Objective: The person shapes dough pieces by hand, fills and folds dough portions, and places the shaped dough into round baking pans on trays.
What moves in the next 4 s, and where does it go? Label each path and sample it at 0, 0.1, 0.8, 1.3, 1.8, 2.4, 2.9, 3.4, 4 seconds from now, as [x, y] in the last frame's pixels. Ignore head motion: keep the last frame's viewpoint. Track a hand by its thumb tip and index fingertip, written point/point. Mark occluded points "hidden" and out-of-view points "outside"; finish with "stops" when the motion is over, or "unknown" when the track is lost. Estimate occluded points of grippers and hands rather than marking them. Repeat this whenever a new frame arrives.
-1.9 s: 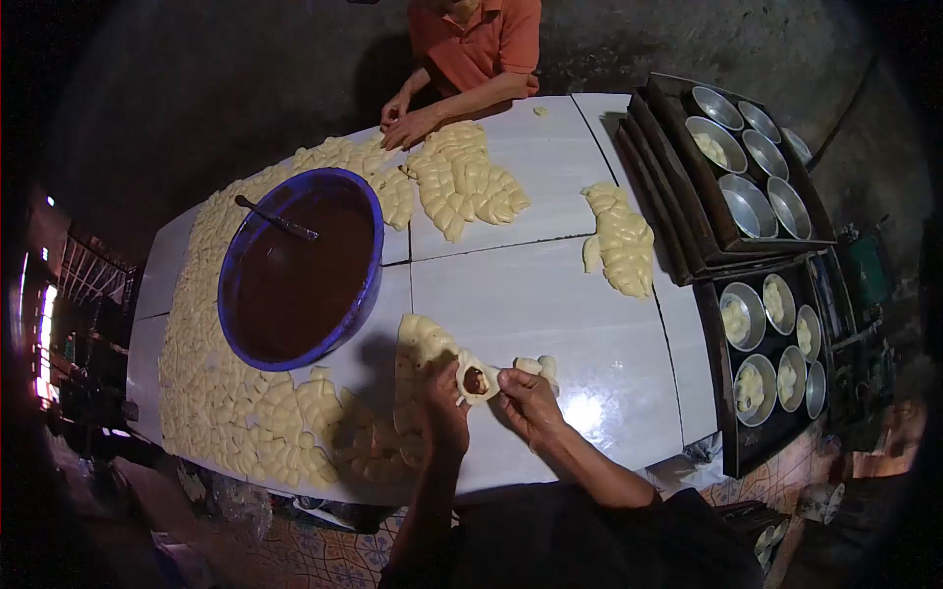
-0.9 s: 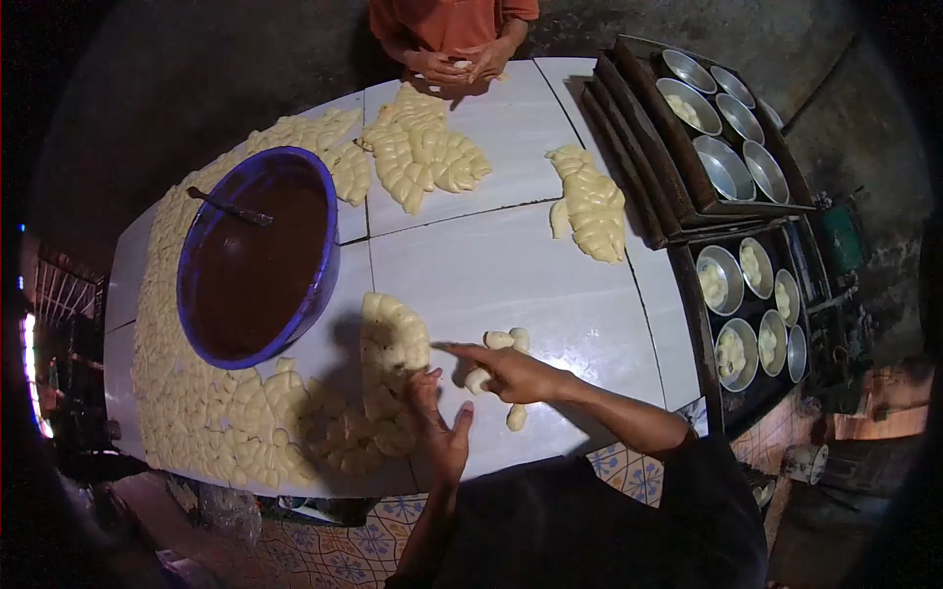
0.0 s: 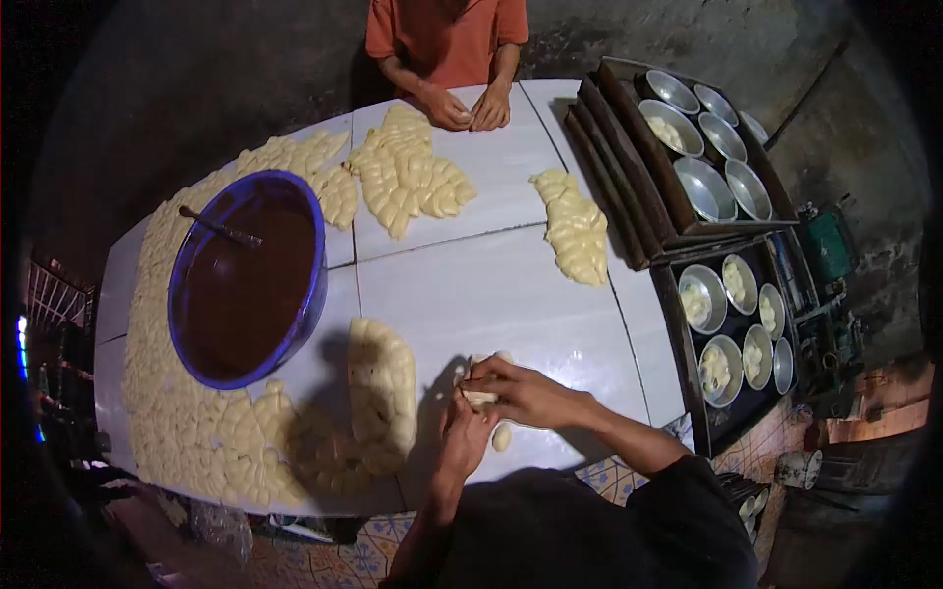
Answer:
chocolate-filled dough piece: [477, 392] [467, 396] [471, 425] [299, 301] [450, 366] [516, 438] [563, 371] stops
left hand: [464, 390]/[470, 366] [468, 397]/[468, 370] [432, 417]/[457, 400] [262, 250]/[302, 286] [436, 384]/[436, 358] [514, 431]/[507, 417] [497, 403]/[502, 389] [458, 365]/[460, 363] [519, 355]/[527, 349]
right hand: [488, 409]/[470, 372] [484, 429]/[471, 384] [450, 457]/[434, 406] [455, 399]/[461, 331] [463, 386]/[457, 358] [525, 431]/[519, 420] [568, 381]/[570, 344] [602, 222]/[609, 209] [618, 249]/[623, 229]

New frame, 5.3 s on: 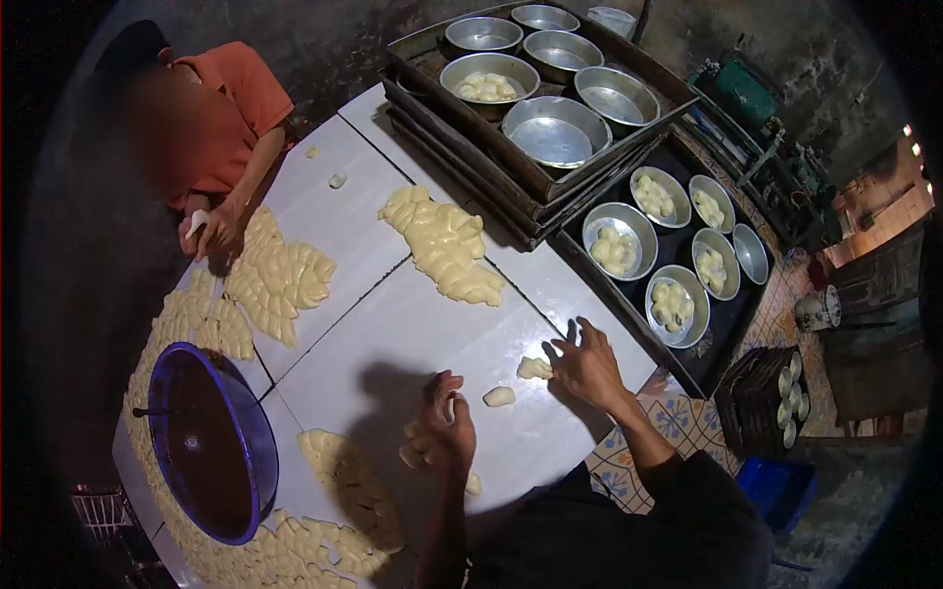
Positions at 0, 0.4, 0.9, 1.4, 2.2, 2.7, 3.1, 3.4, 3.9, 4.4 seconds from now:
long dough strip: hidden [479, 280] [532, 329] [530, 342] [440, 406] [453, 430] [464, 470] [384, 464] [435, 515] [482, 513]
rounded dough lump: hidden hidden hidden hidden hidden hidden hidden [503, 452] [459, 354] [459, 354]
left hand: [458, 391]/[452, 371] [484, 337]/[463, 315] [454, 286]/[479, 285] [493, 337]/[493, 315] [405, 402]/[426, 372] [451, 436]/[474, 435] [451, 448]/[466, 468] [375, 447]/[390, 451] [415, 502]/[426, 499] [460, 497]/[483, 489]
right hand: [557, 359]/[556, 343] [488, 274]/[483, 263] [575, 336]/[593, 331] [565, 314]/[572, 307] [466, 401]/[444, 345] [460, 443]/[446, 404] [465, 466]/[455, 452] [486, 477]/[475, 468] [477, 451]/[461, 431] [488, 536]/[453, 504]

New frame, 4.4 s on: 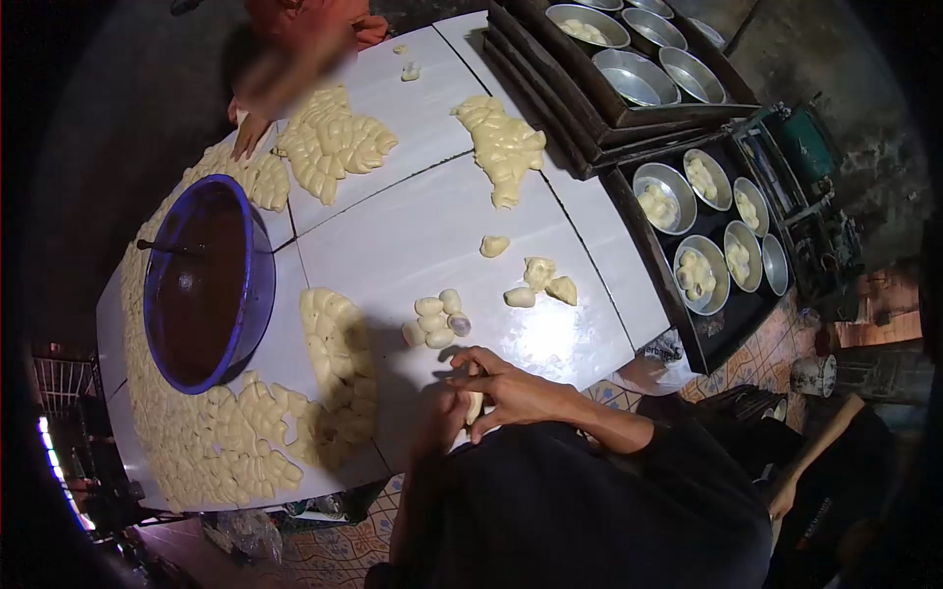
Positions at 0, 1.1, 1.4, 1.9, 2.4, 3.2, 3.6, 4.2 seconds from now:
long dough strip: [473, 405] [451, 407] [441, 404] [415, 465] [387, 471] [346, 479] [343, 460] [361, 450]
small oval dough piece: [465, 380] [465, 380] [465, 380] [465, 380] [399, 393] hidden hidden hidden
left hand: [455, 382]/[479, 386] [394, 373]/[431, 356] [427, 395]/[425, 375] [381, 431]/[400, 429] [376, 441]/[372, 417] [326, 448]/[341, 459] [312, 443]/[339, 431] [348, 432]/[350, 419]
right hand: [475, 429]/[449, 381] [487, 369]/[473, 356] [454, 431]/[439, 413] [453, 350]/[438, 338] [385, 417]/[376, 393] [350, 452]/[350, 446] [495, 224]/[511, 217] [391, 404]/[387, 381]

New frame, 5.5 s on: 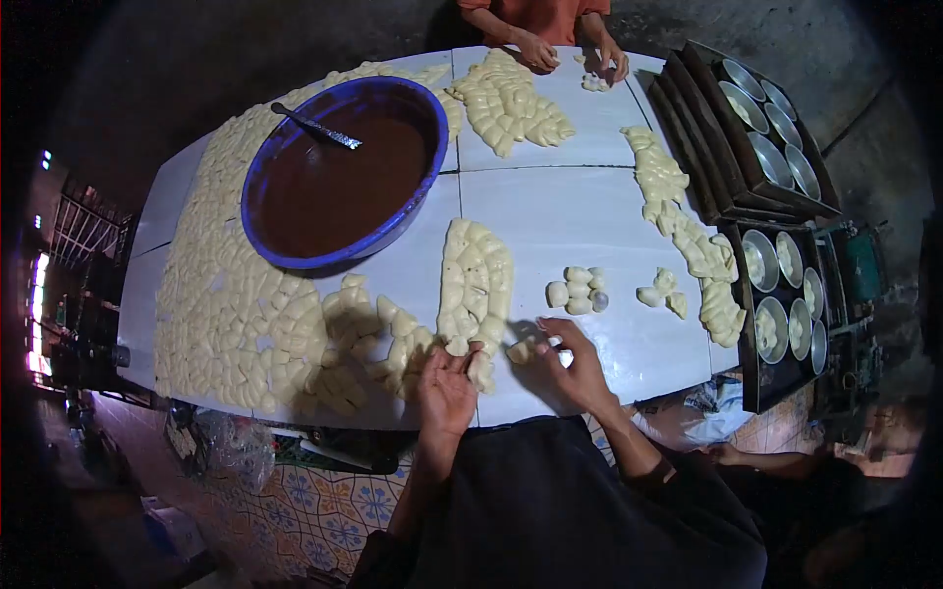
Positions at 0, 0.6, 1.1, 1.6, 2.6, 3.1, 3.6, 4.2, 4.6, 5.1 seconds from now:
chocolate-filled dough piece: hidden hidden hidden hidden hidden hidden [364, 422] [330, 425] [357, 375] [385, 377]
small round dough scrap: hidden hidden hidden hidden hidden hidden hidden [345, 355] [434, 285] [412, 283]
left hand: [436, 347]/[456, 331] [391, 377]/[399, 373] [467, 382]/[438, 347] [463, 379]/[465, 371] [471, 397]/[464, 379] [482, 394]/[492, 406] [340, 406]/[361, 401] [313, 405]/[338, 417] [342, 373]/[355, 349] [362, 326]/[389, 302]
right hand: [540, 345]/[540, 321] [488, 389]/[478, 384] [466, 398]/[453, 377] [474, 395]/[469, 383] [499, 394]/[490, 378] [486, 420]/[475, 400] [423, 393]/[418, 387] [324, 359]/[324, 351] [398, 280]/[401, 259] [381, 381]/[380, 340]

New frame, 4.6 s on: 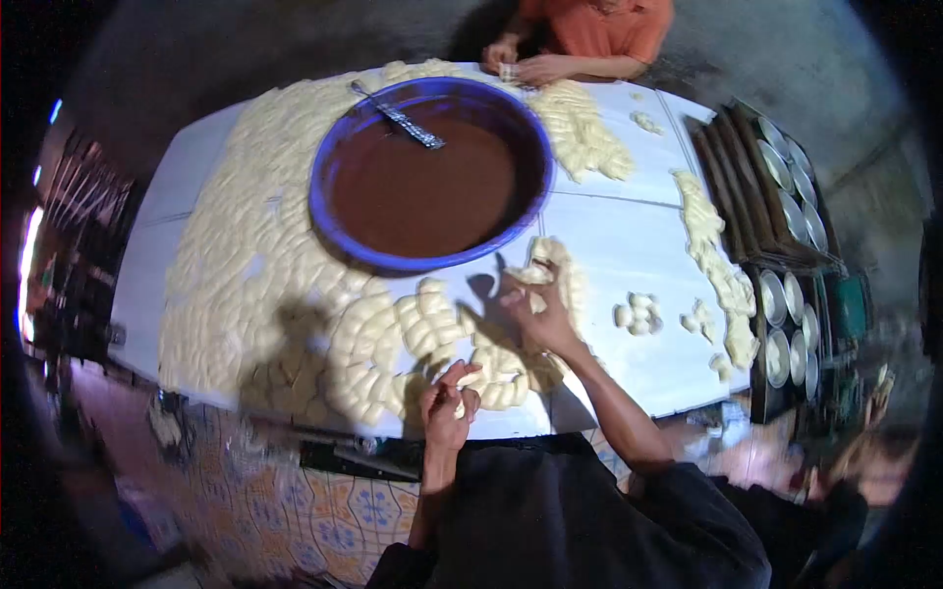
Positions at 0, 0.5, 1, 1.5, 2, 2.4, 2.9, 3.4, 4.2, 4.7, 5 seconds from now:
torn dough piece: [709, 331] [709, 331] [709, 331] [709, 331] [709, 331] [709, 331] [709, 331] [709, 331] [709, 331] [708, 341] [693, 367]
chocolate-filled dough piece: [466, 386] [498, 388] [496, 344] [520, 361] [526, 357] [485, 199] [527, 302] [575, 362] [691, 336] stops
small round dough scrap: [532, 299] [497, 294] stops
left hand: [451, 384]/[461, 358] [476, 336]/[495, 313] [456, 353]/[469, 323] [474, 355]/[501, 326] [513, 344]/[527, 341] [497, 161]/[497, 188] [519, 276]/[522, 266] [588, 362]/[588, 356] [686, 355]/[686, 334] [699, 339]/[676, 325] [713, 338]/[707, 335]
right hand: [531, 295]/[527, 274] [508, 392]/[509, 352] [508, 360]/[499, 331] [527, 365]/[520, 338] [536, 351]/[522, 320] [607, 303]/[569, 252] [565, 297]/[546, 291] [604, 364]/[601, 349] [706, 351]/[709, 326] [720, 346]/[718, 332] [733, 334]/[728, 312]

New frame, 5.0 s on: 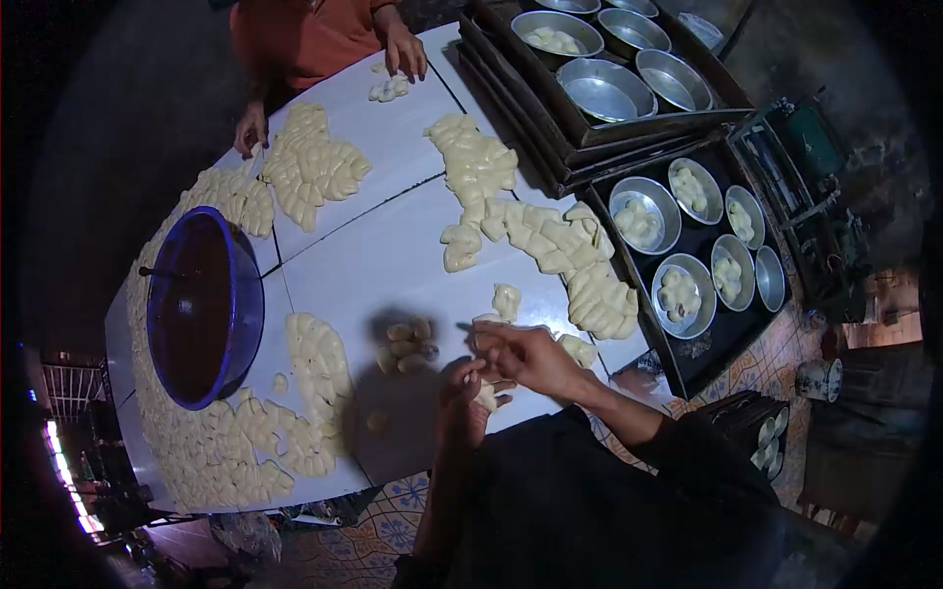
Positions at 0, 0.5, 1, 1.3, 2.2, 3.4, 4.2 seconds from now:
torn dough piece: [485, 395] [445, 412] [448, 380] [396, 399] [253, 366] [483, 320] [486, 307]
dough lump: [505, 300] [509, 392] [505, 381] [503, 376] [503, 376] [503, 376] [491, 384]
left hand: [470, 368]/[482, 353] [419, 402]/[440, 380] [421, 403]/[424, 371] [383, 402]/[387, 400] [198, 357]/[239, 343] [441, 395]/[419, 372] [445, 408]/[445, 386]
right hand: [497, 354]/[479, 325] [517, 381]/[505, 363] [443, 389]/[432, 367] [370, 378]/[363, 363] [306, 373]/[302, 352] [485, 332]/[472, 304] [480, 401]/[479, 378]

